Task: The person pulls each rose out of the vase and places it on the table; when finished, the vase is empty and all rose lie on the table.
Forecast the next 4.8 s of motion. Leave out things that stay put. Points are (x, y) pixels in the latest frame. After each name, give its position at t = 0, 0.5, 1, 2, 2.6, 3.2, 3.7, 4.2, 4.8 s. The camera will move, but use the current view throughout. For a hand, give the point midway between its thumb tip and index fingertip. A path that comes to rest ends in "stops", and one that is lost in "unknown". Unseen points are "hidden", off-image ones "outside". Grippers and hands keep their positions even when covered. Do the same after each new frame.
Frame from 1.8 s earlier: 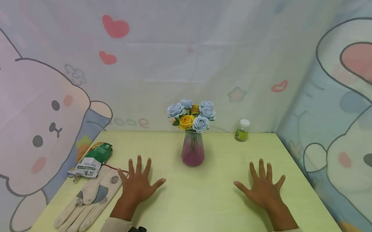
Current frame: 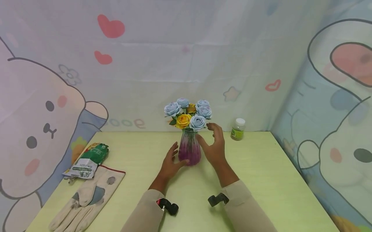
light blue rose: (198, 122) (198, 122) (198, 122) (209, 113) (220, 109) (219, 102) (223, 104) (227, 102) (240, 104)
right hand: (199, 129) (195, 127) (194, 124) (202, 119) (208, 116) (202, 120) (200, 122) (201, 120) (207, 119)

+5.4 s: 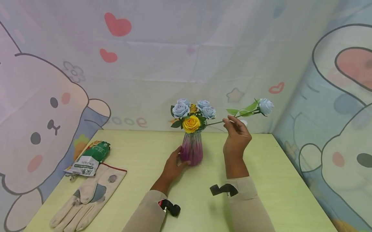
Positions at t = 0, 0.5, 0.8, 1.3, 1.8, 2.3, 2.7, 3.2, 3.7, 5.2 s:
light blue rose: (264, 107) (272, 114) (276, 116) (252, 111) (227, 121) (218, 127) (216, 130) (214, 133) (207, 140) (205, 138)
right hand: (224, 117) (234, 119) (239, 121) (226, 129) (218, 143) (214, 149) (213, 151) (212, 152) (206, 155) (205, 153)

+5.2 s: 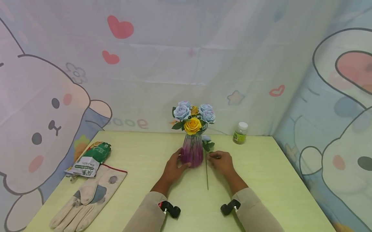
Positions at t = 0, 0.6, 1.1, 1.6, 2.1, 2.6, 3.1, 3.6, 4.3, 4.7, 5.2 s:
yellow rose: (192, 126) (192, 126) (192, 126) (192, 126) (192, 126) (192, 126) (194, 125) (197, 122) (207, 117) stops
right hand: (206, 155) (207, 144) (205, 137) (201, 132) (194, 131) (192, 130) (193, 128) (194, 127) (200, 123) (201, 122) (197, 126)

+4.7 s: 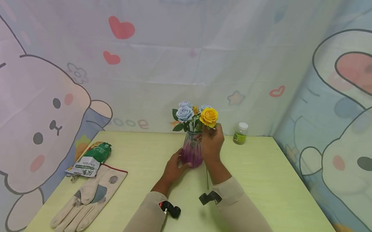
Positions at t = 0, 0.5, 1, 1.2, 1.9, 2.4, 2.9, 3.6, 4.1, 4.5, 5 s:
yellow rose: (209, 117) (206, 117) (221, 111) (222, 111) (234, 109) (253, 107) (268, 110) (272, 115) (243, 117) (232, 122) (225, 129)
right hand: (202, 123) (198, 126) (200, 127) (200, 126) (206, 124) (218, 120) (230, 117) (238, 122) (227, 134) (221, 141) (219, 148)

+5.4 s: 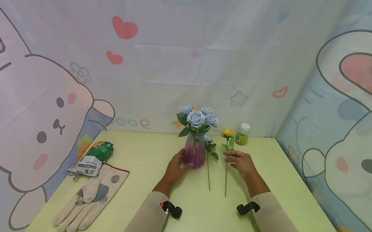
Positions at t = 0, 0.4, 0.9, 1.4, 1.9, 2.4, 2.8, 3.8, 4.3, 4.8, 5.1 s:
yellow rose: (227, 133) (224, 137) (224, 137) (221, 140) (219, 142) stops
right hand: (221, 152) (219, 155) (220, 155) (218, 156) (218, 157) (219, 155) (220, 156) (219, 157) (219, 148) (212, 140) (210, 135)

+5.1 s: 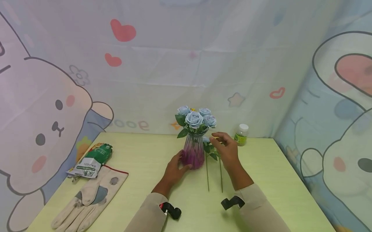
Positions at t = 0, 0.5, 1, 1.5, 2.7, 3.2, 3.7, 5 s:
light blue rose: (210, 121) (210, 121) (210, 121) (209, 117) (211, 112) (209, 122) stops
right hand: (208, 136) (205, 130) (204, 126) (205, 123) (215, 118) (215, 123) (197, 132) (190, 127)

